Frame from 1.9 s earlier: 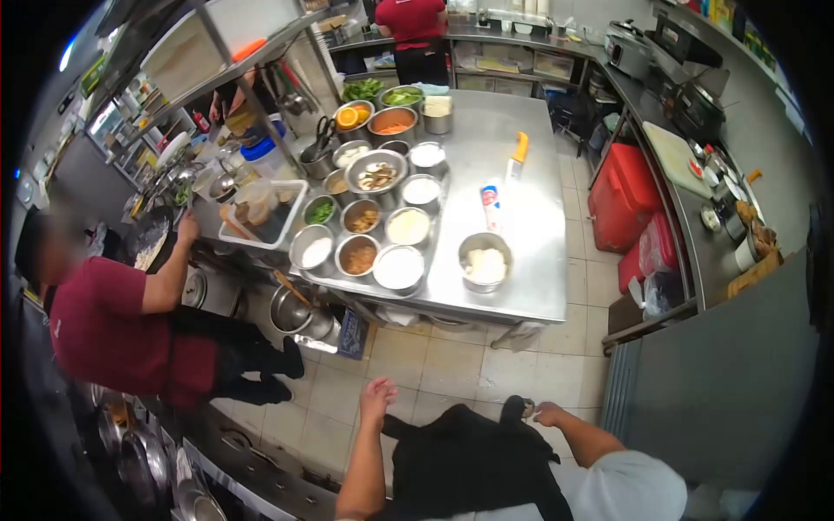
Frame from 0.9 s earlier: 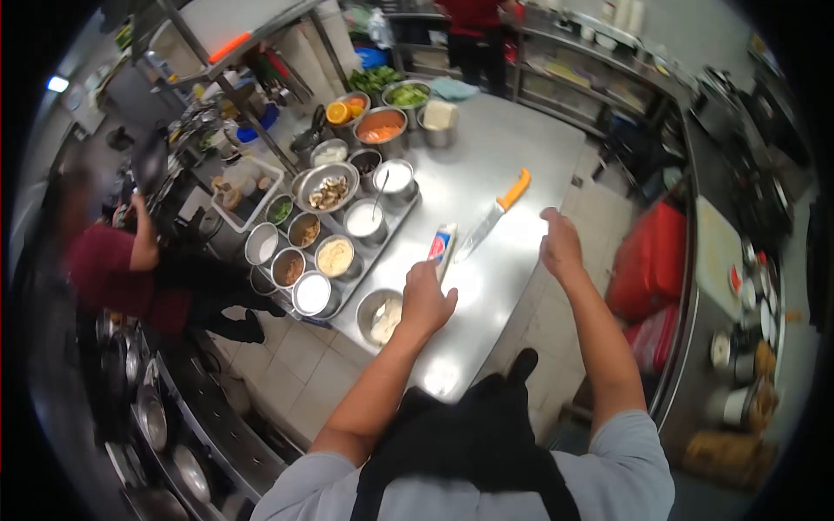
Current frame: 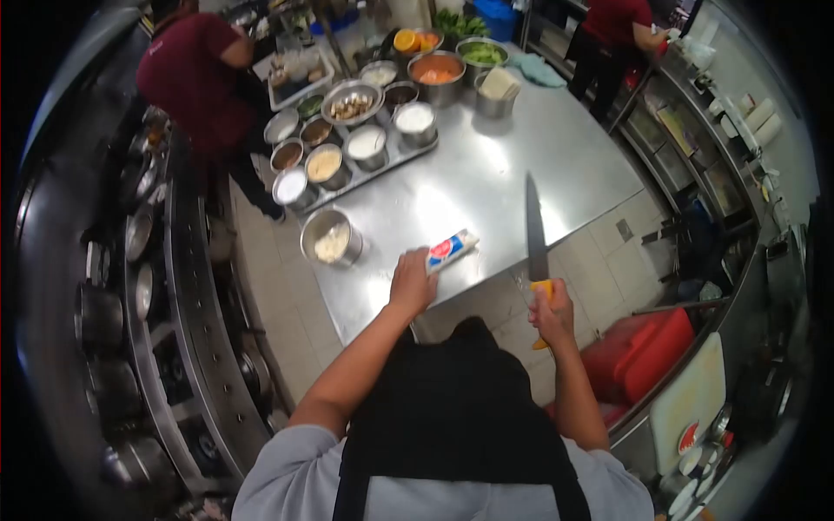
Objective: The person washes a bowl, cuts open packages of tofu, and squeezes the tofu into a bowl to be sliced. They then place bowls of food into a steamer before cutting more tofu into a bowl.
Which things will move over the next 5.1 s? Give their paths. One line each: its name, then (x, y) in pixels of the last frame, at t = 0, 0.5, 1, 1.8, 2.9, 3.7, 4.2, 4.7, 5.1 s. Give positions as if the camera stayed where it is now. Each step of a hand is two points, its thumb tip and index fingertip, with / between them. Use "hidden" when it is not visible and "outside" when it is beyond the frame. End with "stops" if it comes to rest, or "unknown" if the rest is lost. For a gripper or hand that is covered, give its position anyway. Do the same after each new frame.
orange-handled knife: (538, 260) (468, 282) (466, 282) (449, 260) (442, 256) (488, 204) stops
long tofu log: (442, 255) (442, 252) (444, 251) (438, 253) (437, 252) (376, 289) (258, 314) (189, 346) (181, 351)
long printed plastic wrapper: hidden hidden hidden hidden hidden (364, 287) (244, 324) (176, 356) (166, 360)
left hand: (435, 271)/(428, 248) (433, 265)/(434, 248) (433, 264)/(435, 246) (432, 264)/(432, 243) (434, 263)/(422, 247) (378, 273)/(362, 270) (217, 316)/(233, 310) (170, 356)/(179, 341) (164, 363)/(171, 344)
right hand: (538, 288)/(541, 285) (481, 314)/(489, 307) (478, 313)/(486, 307) (456, 286)/(464, 283) (457, 281)/(465, 278) (496, 222)/(504, 205) (257, 330)/(251, 310) (171, 347)/(167, 344) (153, 353)/(154, 347)

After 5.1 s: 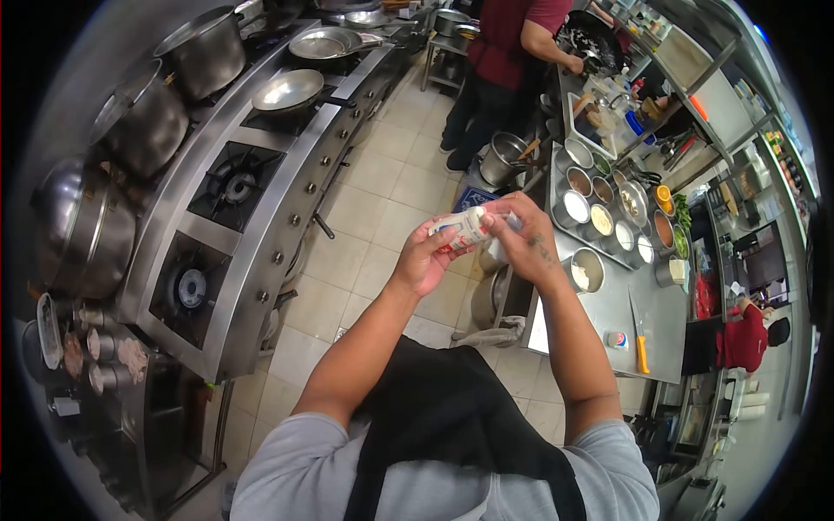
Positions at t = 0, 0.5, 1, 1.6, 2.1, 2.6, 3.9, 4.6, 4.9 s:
long tofu log: (460, 231) (468, 226) (515, 237) (510, 217) (494, 224) (518, 245) (639, 303) (581, 234) (591, 248)
long printed plastic wrapper: (465, 228) (476, 219) (526, 229) (524, 214) (527, 203) (573, 299) hidden hidden hidden
left hand: (448, 224)/(461, 213) (453, 216)/(476, 205) (503, 227)/(518, 211) (498, 200)/(526, 208) (493, 193)/(519, 213) (515, 217)/(532, 233) (647, 310)/(646, 289) (575, 201)/(593, 220) (590, 213)/(603, 234)
right hand: (491, 214)/(492, 207) (496, 201)/(499, 203) (543, 224)/(542, 214) (540, 201)/(540, 194) (548, 185)/(549, 190) (594, 301)/(591, 288) (648, 304)/(642, 292) (621, 246)/(636, 233) (652, 348)/(661, 341)

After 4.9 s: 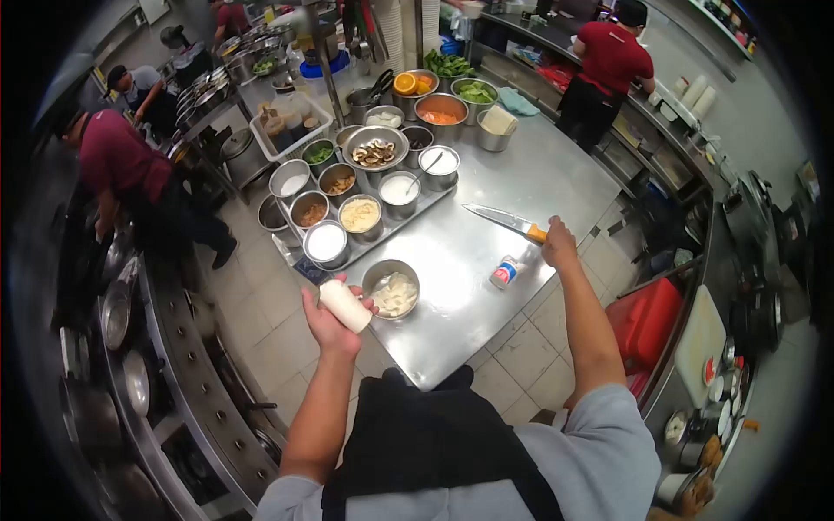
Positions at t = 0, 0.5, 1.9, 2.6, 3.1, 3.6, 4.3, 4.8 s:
orange-handled knife: (516, 225) (513, 241) (420, 309) (430, 343) (443, 312) (445, 309) (443, 320) (455, 318)
long tofu log: (345, 306) (374, 282) (361, 289) (380, 292) (377, 294) (383, 301) stops
left hand: (304, 287)/(342, 273) (335, 267)/(369, 256) (329, 264)/(358, 260) (352, 255)/(381, 264) (324, 261)/(384, 265) (334, 254)/(408, 271) (328, 262)/(400, 269) (331, 260)/(401, 266)
right hand: (548, 236)/(550, 218) (512, 268)/(516, 258) (428, 333)/(435, 338) (430, 341)/(435, 350) (456, 336)/(457, 339) (461, 328)/(464, 315) (458, 337)/(461, 325) (470, 330)/(473, 321)

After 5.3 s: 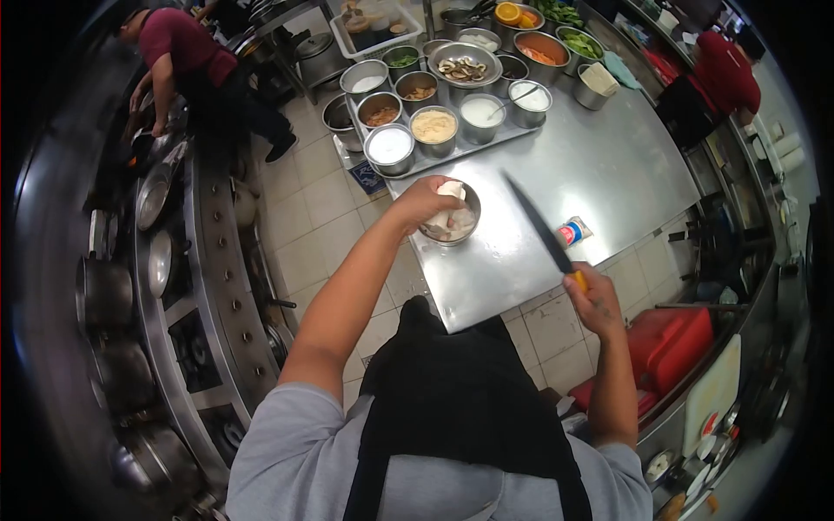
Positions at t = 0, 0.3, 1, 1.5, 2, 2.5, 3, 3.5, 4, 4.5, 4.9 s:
orange-handled knife: (555, 249) (628, 261) (625, 246) (559, 200) (566, 207) stops
short tofu log piece: (572, 233) (572, 233) (575, 231) (525, 274) (511, 274) (376, 309) (272, 345) (319, 368) (456, 377) (585, 351) (591, 357)
short printed plastic wrapper: hidden hidden hidden hidden hidden hidden hidden hidden hidden (639, 372) (580, 402)
left hand: (459, 194)/(465, 187) (482, 209)/(470, 192) (577, 236)/(569, 225) (528, 271)/(526, 261) (511, 274)/(508, 258) (359, 301)/(385, 282) (261, 336)/(288, 317) (307, 361)/(346, 340) (451, 368)/(489, 348) (583, 340)/(601, 334) (594, 346)/(602, 347)
right hand: (567, 276)/(569, 268) (629, 287)/(628, 285) (615, 262)/(622, 260) (568, 222)/(580, 207) (534, 254)/(528, 244) (381, 296)/(383, 289) (271, 350)/(269, 346) (318, 373)/(319, 372) (466, 385)/(470, 379) (656, 375)/(656, 368) (588, 410)/(584, 406)

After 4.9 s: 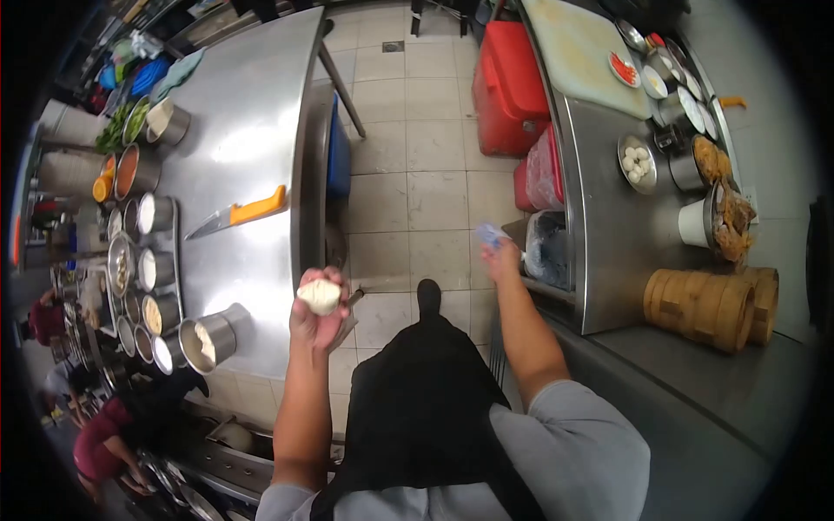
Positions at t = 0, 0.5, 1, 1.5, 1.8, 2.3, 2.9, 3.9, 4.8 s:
orange-handled knife: (237, 215) (237, 215) (237, 215) (229, 214) (238, 203) (214, 370) (237, 380) (252, 379) (239, 351)
short tofu log piece: (319, 296) (277, 283) (183, 403) (207, 429) (203, 428) (184, 405) (190, 410) (203, 401) (201, 426)
left hand: (291, 300)/(319, 271) (249, 287)/(259, 259) (161, 414)/(167, 393) (192, 441)/(187, 414) (188, 438)/(184, 416) (167, 416)/(166, 394) (173, 420)/(172, 398) (189, 425)/(190, 394) (169, 429)/(188, 404)
right hand: (504, 232)/(499, 231) (293, 269)/(292, 232) (160, 402)/(166, 394) (214, 253)/(195, 232) (233, 233)/(218, 223) (204, 426)/(194, 411) (224, 435)/(215, 420) (237, 427)/(226, 413) (221, 403)/(211, 395)

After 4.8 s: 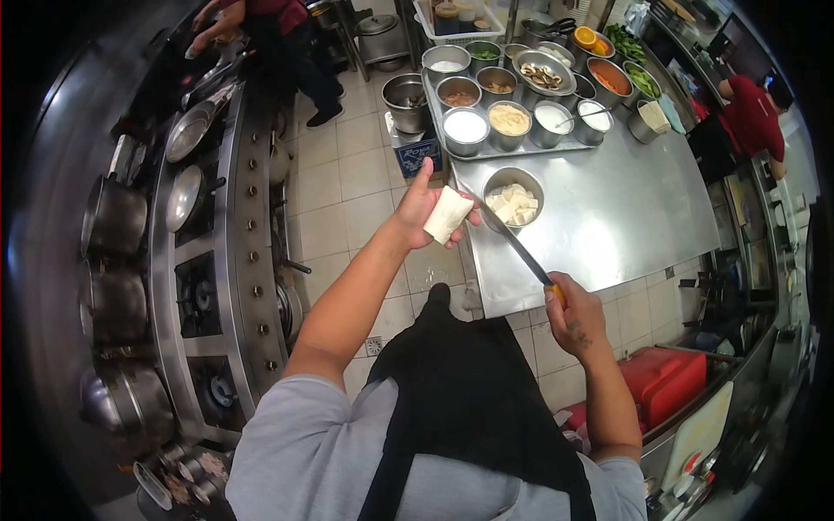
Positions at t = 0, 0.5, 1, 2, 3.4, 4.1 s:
orange-handled knife: (528, 259) (520, 272) (524, 278) (653, 272) (683, 374) (717, 298)
left hand: (424, 154)/(476, 199) (430, 159)/(487, 208) (429, 160)/(491, 202) (521, 163)/(509, 164) (689, 312)/(688, 306) (675, 126)/(656, 98)
right hand: (551, 291)/(550, 274) (539, 291)/(538, 277) (549, 299)/(546, 286) (632, 312)/(649, 304) (661, 384)/(666, 386) (698, 319)/(707, 320)

